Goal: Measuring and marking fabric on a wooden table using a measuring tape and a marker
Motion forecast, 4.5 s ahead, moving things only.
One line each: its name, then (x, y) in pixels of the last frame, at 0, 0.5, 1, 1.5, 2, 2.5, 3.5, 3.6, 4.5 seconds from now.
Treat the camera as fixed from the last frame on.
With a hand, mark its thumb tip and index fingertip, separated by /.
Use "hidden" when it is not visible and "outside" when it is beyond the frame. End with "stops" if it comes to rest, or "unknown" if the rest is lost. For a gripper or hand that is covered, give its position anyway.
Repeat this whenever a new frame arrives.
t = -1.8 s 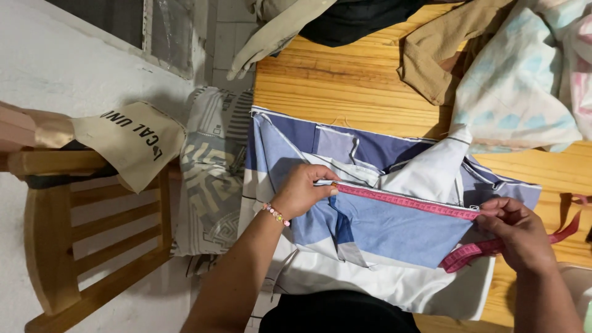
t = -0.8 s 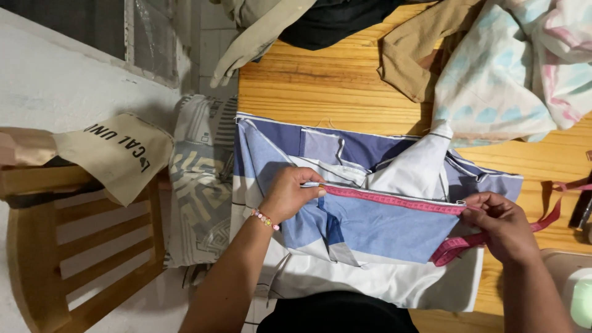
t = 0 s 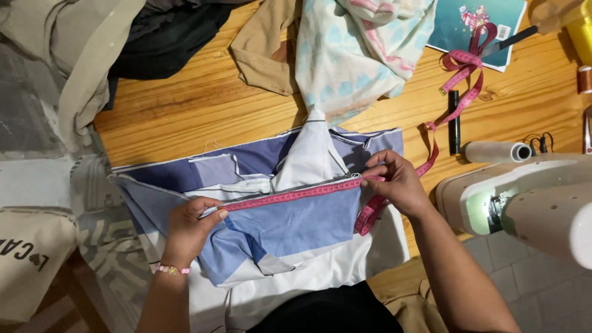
pink measuring tape: (328, 189) (329, 188) (329, 188) (328, 186) (330, 187) (328, 185) (320, 181) (322, 181) (313, 181)
light blue and white fabric piece: (278, 224) (278, 224) (277, 223) (277, 222) (278, 222) (278, 218) (263, 217) stops
left hand: (225, 213)/(223, 205) (224, 210)/(223, 203) (224, 210)/(222, 202) (225, 208)/(223, 200) (224, 207)/(223, 201) (233, 195)/(218, 170) (348, 207)/(346, 183) (349, 207)/(348, 183) (345, 203)/(347, 179)
right hand: (361, 185)/(368, 164) (360, 185)/(367, 168) (360, 185)/(367, 167) (360, 184)/(368, 169) (360, 184)/(368, 170) (357, 181)/(365, 169) (348, 177)/(352, 170) (349, 178)/(354, 171) (448, 141)/(437, 137)

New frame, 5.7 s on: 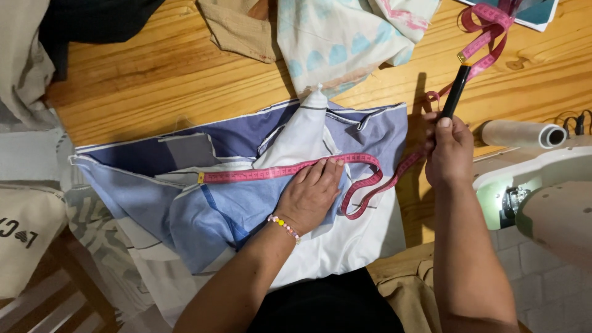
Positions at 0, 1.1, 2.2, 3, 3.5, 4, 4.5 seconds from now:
black marker with orange end: (454, 94) (470, 98) (386, 165) (381, 175) stops
right hand: (445, 117)/(428, 115) (454, 119)/(440, 119) (361, 161)/(362, 152) (357, 166)/(360, 163) stops

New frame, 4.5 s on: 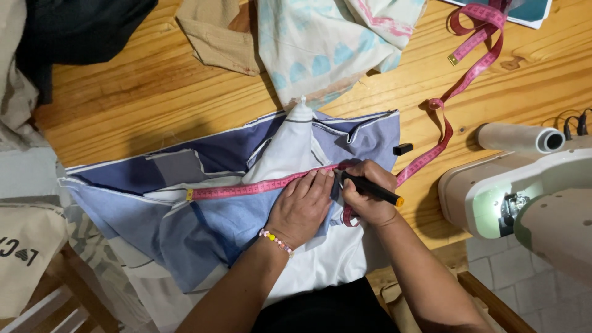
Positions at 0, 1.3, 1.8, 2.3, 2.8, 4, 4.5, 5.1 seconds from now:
pink measuring tape: (296, 177) (303, 172) (352, 136) (404, 31) stops
black marker with orange end: (371, 188) (355, 189) (410, 151) (455, 102) (342, 208) (431, 174) (405, 177) (392, 172)
black marker cap: (402, 149) hidden hidden hidden hidden (350, 177) (346, 186) hidden
left hand: (330, 201)/(333, 175) (267, 191)/(271, 174) (273, 167)/(272, 142) (281, 82)/outside (341, 190)/(350, 181) (357, 187)/(355, 165) (362, 192)/(363, 180) (362, 204)/(346, 201)
right hand: (347, 177)/(349, 172) (338, 188)/(341, 175) (402, 132)/(401, 128) (453, 100)/(479, 67) (340, 195)/(333, 187) (416, 179)/(407, 172) (383, 179)/(378, 177) (376, 180)/(372, 184)

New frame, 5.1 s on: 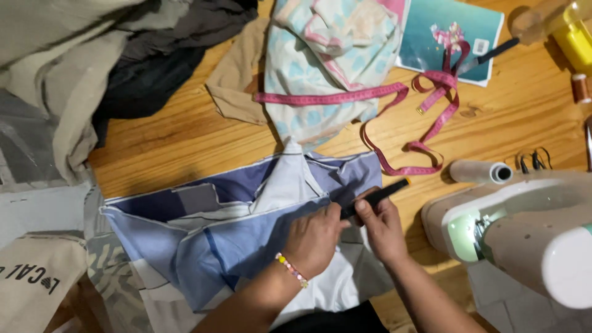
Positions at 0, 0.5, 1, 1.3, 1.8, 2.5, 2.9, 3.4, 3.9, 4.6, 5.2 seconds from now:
black marker with orange end: (375, 197) (393, 127) stops
light blue and white fabric piece: (245, 245) (229, 256) (214, 273) (203, 281) (210, 280) (191, 301) (198, 302) (208, 291) (223, 284) (238, 269) (189, 221)
left hand: (349, 223)/(336, 221) (225, 226)/(218, 208) (178, 231)/(193, 214) (157, 235)/(177, 211) (198, 238)/(204, 234) (211, 244)/(216, 241) (213, 251)/(218, 246) (218, 246)/(221, 244) (225, 244)/(224, 236) (206, 258)/(221, 250) (31, 182)/(39, 184)
right hand: (359, 201)/(357, 206) (363, 171)/(364, 165) (330, 210)/(339, 202) (333, 208)/(340, 209) (350, 199)/(353, 200) (241, 253)/(237, 246) (251, 229)/(244, 230) (242, 234)/(236, 237) (254, 239)/(248, 239) (301, 221)/(297, 212) (325, 105)/(338, 120)

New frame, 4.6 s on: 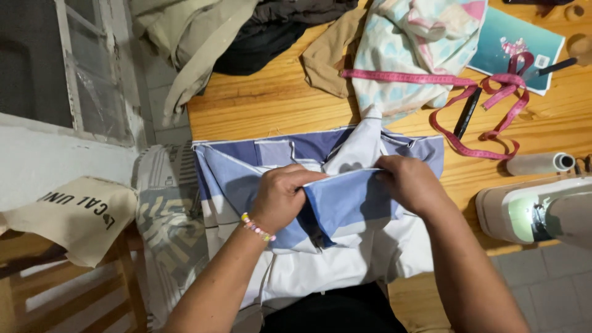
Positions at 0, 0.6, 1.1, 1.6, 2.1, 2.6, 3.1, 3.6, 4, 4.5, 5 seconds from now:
light blue and white fabric piece: (328, 203) (304, 148) (307, 26) (308, 54) stops
navy, lavender and white striped fabric piece: (324, 268) (324, 268) (324, 268) (324, 268) (321, 204) (333, 207) (338, 201) (355, 206) (357, 205) (354, 207) (356, 201)
left hand: (308, 185)/(327, 177) (187, 91)/(190, 94) outside (218, 200)/(190, 190) (202, 214)/(220, 221) (220, 223)/(224, 220) (275, 233)/(280, 205) (298, 289)/(291, 272) (302, 253)/(296, 246) (311, 155)/(315, 149) (336, 149)/(339, 152)
right hand: (382, 176)/(377, 169) (454, 55)/(458, 72) unknown

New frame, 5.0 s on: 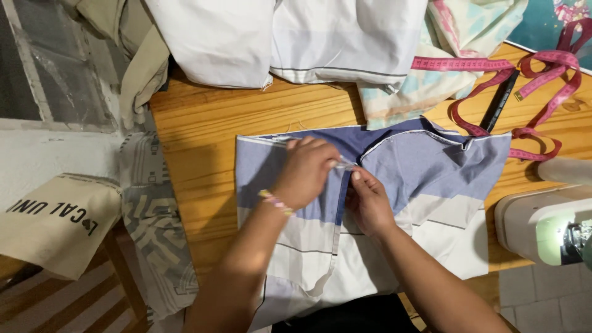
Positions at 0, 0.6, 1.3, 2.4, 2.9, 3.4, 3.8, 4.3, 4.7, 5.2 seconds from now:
navy, lavender and white striped fabric piece: (356, 222) (334, 221) (334, 216) (332, 216) (339, 217) (311, 243) (362, 199) (376, 199) (362, 180) (366, 173)
left hand: (332, 163)/(336, 167) (254, 162)/(256, 155) (280, 147)/(280, 141) (169, 194)/(174, 180) (177, 210)/(165, 200) (131, 235)/(134, 239) (298, 193)/(296, 159) (248, 204)/(237, 198) (210, 187)/(195, 172) (272, 251)/(272, 245)
right hand: (353, 174)/(344, 168) (339, 161)/(342, 135) (337, 158)/(332, 154) (477, 193)/(481, 181) unknown

